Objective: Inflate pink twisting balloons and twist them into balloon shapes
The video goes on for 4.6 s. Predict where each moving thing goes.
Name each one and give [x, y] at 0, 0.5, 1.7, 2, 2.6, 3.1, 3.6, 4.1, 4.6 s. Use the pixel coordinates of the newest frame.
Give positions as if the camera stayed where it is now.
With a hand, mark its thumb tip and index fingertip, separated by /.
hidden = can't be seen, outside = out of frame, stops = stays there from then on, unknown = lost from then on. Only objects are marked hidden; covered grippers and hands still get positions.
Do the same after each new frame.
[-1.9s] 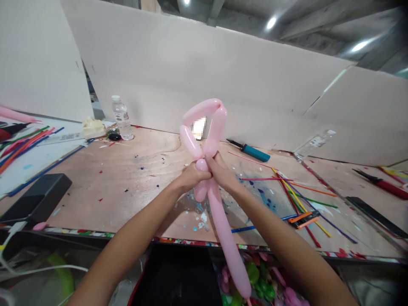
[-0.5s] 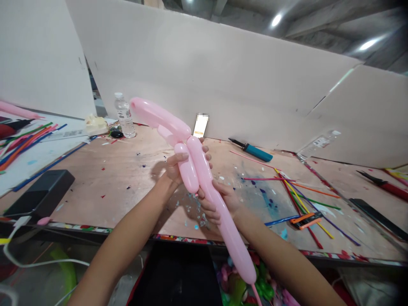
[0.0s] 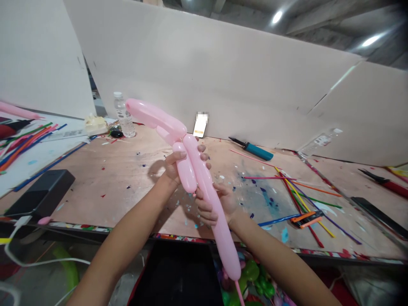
long pink twisting balloon: [191, 145] [183, 137] [184, 137] [184, 137] [187, 140] [193, 145] stops
left hand: [187, 154]/[197, 143] [192, 148]/[195, 142] [184, 150]/[191, 132] [185, 151]/[191, 131] [186, 153]/[195, 136] [190, 156]/[200, 146] [191, 156]/[201, 149] stops
right hand: [212, 184]/[200, 198] [207, 174]/[207, 182] unknown

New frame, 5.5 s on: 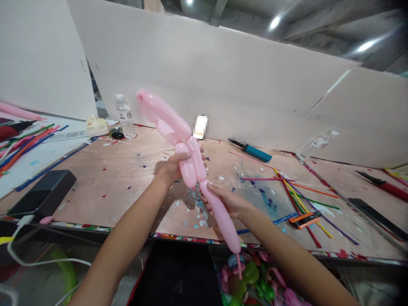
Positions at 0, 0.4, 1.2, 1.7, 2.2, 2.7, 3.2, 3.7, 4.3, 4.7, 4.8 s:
long pink twisting balloon: [192, 145] [189, 144] [189, 144] [210, 137] [195, 136] [192, 137] [193, 138] [197, 137] [202, 138] stops
left hand: [190, 156]/[200, 151] [188, 153]/[198, 145] [194, 160]/[205, 146] [208, 170]/[216, 158] [200, 160]/[206, 154] [195, 156]/[203, 150] [195, 157]/[203, 151] [198, 162]/[206, 154] [203, 169]/[211, 164] stops
right hand: [207, 183]/[201, 196] [206, 183]/[201, 190] [211, 173]/[207, 169] [213, 152]/[212, 153] [207, 166]/[199, 166] [205, 182]/[208, 196] [203, 183]/[203, 196] [206, 181]/[202, 199] [195, 194]/[201, 194] [193, 191]/[197, 191] [194, 190]/[195, 191]

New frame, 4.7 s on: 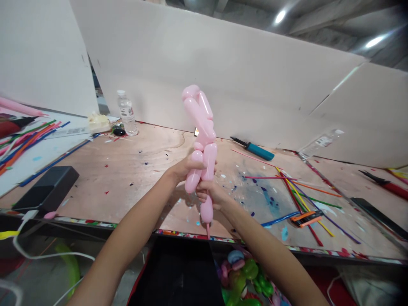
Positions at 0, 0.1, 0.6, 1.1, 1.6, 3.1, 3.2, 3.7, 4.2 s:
long pink twisting balloon: [207, 138] [206, 137] [202, 134] [199, 138] [200, 141] [196, 134] [193, 136] [191, 135] [189, 133]
left hand: [207, 167]/[214, 163] [206, 166]/[213, 161] [203, 164]/[212, 156] [197, 158]/[209, 148] [202, 164]/[210, 156] [199, 157]/[206, 146] [196, 154]/[203, 140] [195, 153]/[201, 139] [200, 151]/[201, 145]
right hand: [195, 189]/[200, 189] [196, 188]/[197, 189] [196, 192]/[202, 195] [195, 198]/[198, 201] [194, 193]/[199, 196] [209, 182]/[199, 193] [209, 179]/[200, 192] [205, 181]/[200, 186] [207, 178]/[206, 182]

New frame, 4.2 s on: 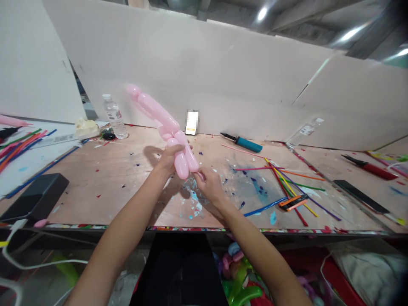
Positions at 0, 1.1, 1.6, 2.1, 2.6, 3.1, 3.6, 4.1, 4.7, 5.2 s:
long pink twisting balloon: [174, 131] [177, 132] [180, 131] [180, 132] [184, 131] [185, 132] [184, 132] [182, 131] [238, 122] [238, 119]
left hand: [185, 147]/[187, 142] [188, 148]/[189, 144] [189, 149]/[191, 145] [189, 150]/[192, 146] [193, 154]/[196, 148] [193, 155]/[195, 147] [193, 154]/[196, 149] [190, 153]/[193, 150] [193, 165]/[207, 147] [203, 156]/[214, 140]

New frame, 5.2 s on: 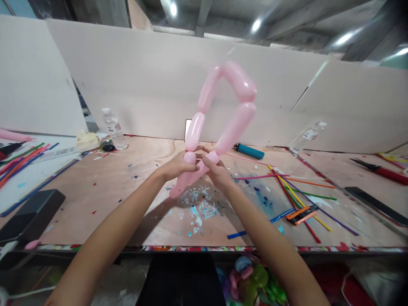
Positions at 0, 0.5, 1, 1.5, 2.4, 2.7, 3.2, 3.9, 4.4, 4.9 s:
long pink twisting balloon: [233, 131] [237, 99] [234, 125] [240, 207] [214, 204] [219, 200] [205, 174] [211, 170] [205, 189] [230, 179]
left hand: [199, 170]/[210, 152] [190, 151]/[189, 140] [154, 124]/[162, 135] [175, 178]/[174, 179] [194, 153]/[210, 146] [186, 149]/[199, 135] [192, 141]/[198, 136] [202, 136]/[210, 117] [190, 143]/[200, 123] [192, 160]/[198, 149]
right hand: [202, 159]/[199, 150] [236, 139]/[237, 142] [244, 198]/[231, 190] [242, 179]/[243, 128] [205, 156]/[194, 165] [206, 170]/[197, 185] [205, 172]/[200, 171] [196, 173]/[200, 165] [199, 173]/[196, 170] [231, 154]/[227, 159]

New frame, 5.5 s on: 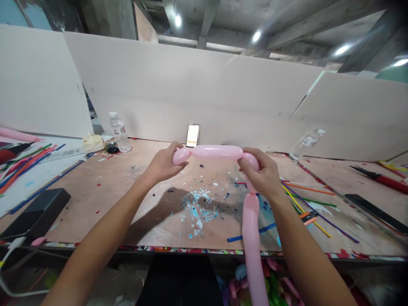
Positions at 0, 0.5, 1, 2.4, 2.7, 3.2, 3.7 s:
long pink twisting balloon: [245, 160] [226, 170] [229, 171] [190, 207] [201, 177] [205, 187] [208, 187]
left hand: [187, 165]/[186, 151] [184, 160]/[185, 156] [183, 167]/[177, 154] [165, 152]/[180, 147] [182, 144]/[189, 143] [193, 150]/[191, 146] [200, 162]/[198, 143]
right hand: [239, 160]/[239, 153] [220, 170]/[220, 160] [225, 165]/[222, 163] [189, 184]/[179, 198] [196, 179]/[200, 171] [202, 189]/[203, 181] [207, 188]/[208, 186]

